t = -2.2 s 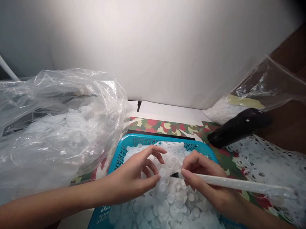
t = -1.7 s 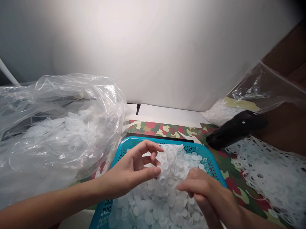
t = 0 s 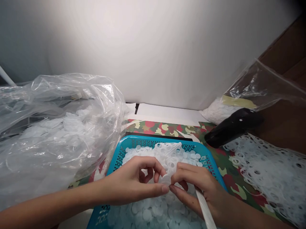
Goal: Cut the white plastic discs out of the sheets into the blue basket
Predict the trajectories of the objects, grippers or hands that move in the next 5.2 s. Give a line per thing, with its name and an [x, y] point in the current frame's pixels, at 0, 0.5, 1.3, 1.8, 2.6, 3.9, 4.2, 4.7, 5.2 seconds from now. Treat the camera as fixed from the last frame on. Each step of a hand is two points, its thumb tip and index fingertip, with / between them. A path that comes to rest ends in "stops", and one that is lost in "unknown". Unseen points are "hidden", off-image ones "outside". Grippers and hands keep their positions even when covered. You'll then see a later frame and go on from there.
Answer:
craft knife with white handle: [204, 207] [203, 207] [221, 202] [199, 208] [232, 188] [229, 196] [223, 200] [219, 200] [210, 207]
left hand: [171, 187]/[164, 185] [171, 194]/[160, 195] [155, 196]/[171, 190] [165, 192]/[166, 187] [164, 184]/[158, 188] [163, 181]/[166, 174] [163, 183]/[169, 179] [165, 186]/[172, 178] [164, 190]/[176, 181]
right hand: [174, 186]/[176, 194] [177, 187]/[180, 195] [194, 181]/[207, 186] [177, 186]/[184, 192] [255, 183]/[201, 181] [195, 179]/[189, 188] [183, 183]/[185, 192] [178, 184]/[181, 193] [172, 190]/[177, 196]

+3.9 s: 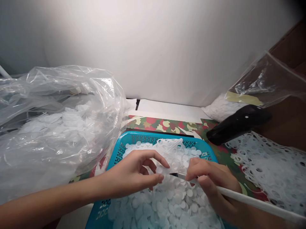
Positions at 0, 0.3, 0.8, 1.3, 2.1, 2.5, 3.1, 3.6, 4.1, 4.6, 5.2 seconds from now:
craft knife with white handle: [235, 196] [228, 199] [223, 198] [213, 205] [212, 188] [210, 194] [209, 193] [214, 191] [209, 192] [210, 193] [211, 192]
left hand: [165, 178]/[167, 171] [164, 180]/[171, 175] [167, 184]/[174, 175] [166, 187]/[178, 178] [168, 189]/[171, 171] [170, 187]/[165, 179] [170, 187]/[157, 174] [165, 165]/[155, 162] [168, 181]/[166, 184] [161, 177]/[160, 183] [163, 176]/[162, 181]
right hand: [199, 177]/[192, 186] [185, 180]/[188, 190] [180, 181]/[183, 190] [174, 187]/[178, 193] [180, 172]/[188, 173] [175, 184]/[188, 183] [178, 184]/[189, 186] [179, 178]/[192, 179] [179, 189]/[189, 182] [176, 184]/[191, 185] [177, 181]/[190, 181]

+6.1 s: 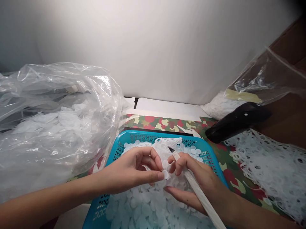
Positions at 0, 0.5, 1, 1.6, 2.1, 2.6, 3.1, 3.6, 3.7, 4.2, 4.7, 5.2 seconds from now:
craft knife with white handle: [197, 190] [205, 190] [230, 206] [211, 203] [203, 204] [200, 205] [200, 208] [194, 206] [194, 207] [211, 208] [209, 193] [210, 193]
left hand: [167, 177]/[159, 172] [167, 183]/[175, 183] [166, 179]/[169, 175] [164, 182]/[170, 175] [164, 186]/[173, 180] [160, 180]/[171, 178] [160, 187]/[174, 179] [156, 190]/[175, 179] [156, 190]/[174, 179] [162, 175]/[171, 169] [166, 185]/[158, 176] [170, 186]/[165, 186]
right hand: [172, 189]/[181, 177] [179, 178]/[187, 184] [212, 191]/[204, 210] [184, 193]/[188, 207] [177, 193]/[184, 207] [175, 189]/[182, 205] [172, 193]/[180, 207] [170, 198]/[184, 212] [172, 201]/[184, 212] [190, 194]/[202, 218] [170, 189]/[182, 180] [173, 179]/[187, 179]

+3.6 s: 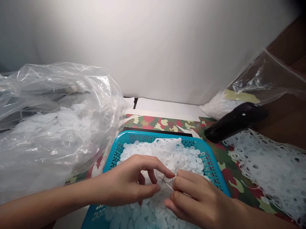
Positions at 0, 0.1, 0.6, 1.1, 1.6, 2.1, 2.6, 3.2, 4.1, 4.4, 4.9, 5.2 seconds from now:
craft knife with white handle: [192, 205] [193, 206] [210, 206] [207, 191] [209, 192] [204, 193] [211, 191] [212, 192] [206, 193] [211, 189] [209, 189] [204, 189]
left hand: [156, 189]/[174, 178] [155, 189]/[173, 178] [161, 174]/[170, 169] [165, 184]/[157, 175] [169, 185]/[164, 185] [167, 179]/[160, 172] [158, 180]/[152, 169] [148, 181]/[157, 182] [148, 158]/[146, 152] [160, 163]/[156, 158] [161, 167]/[155, 166] [160, 169]/[156, 170]
right hand: [169, 197]/[183, 211] [171, 199]/[183, 211] [188, 192]/[200, 216] [169, 188]/[181, 179] [172, 178]/[186, 178] [173, 181]/[184, 182] [179, 178]/[191, 178] [181, 189]/[189, 179] [180, 193]/[189, 191] [180, 182]/[192, 179] [177, 181]/[189, 179] [176, 187]/[188, 185]

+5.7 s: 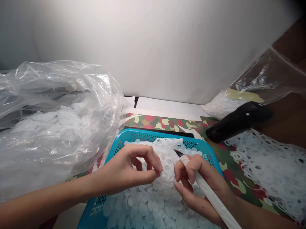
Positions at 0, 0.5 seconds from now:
craft knife with white handle: [207, 190] [214, 202]
left hand: [158, 174]/[158, 179] [166, 185]/[164, 183]
right hand: [178, 185]/[193, 185] [181, 186]/[196, 195]

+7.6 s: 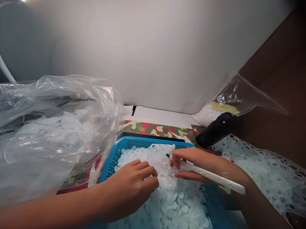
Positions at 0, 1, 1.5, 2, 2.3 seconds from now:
craft knife with white handle: [207, 174] [217, 171] [213, 176] [206, 182] [206, 184]
left hand: [150, 186]/[154, 190] [157, 180]/[156, 184] [154, 157]/[155, 166] [154, 156]/[153, 163] [153, 157]/[152, 163]
right hand: [177, 173]/[179, 171] [182, 155]/[182, 162] [179, 157]/[173, 149] [174, 171]/[166, 167] [174, 172]/[164, 168]

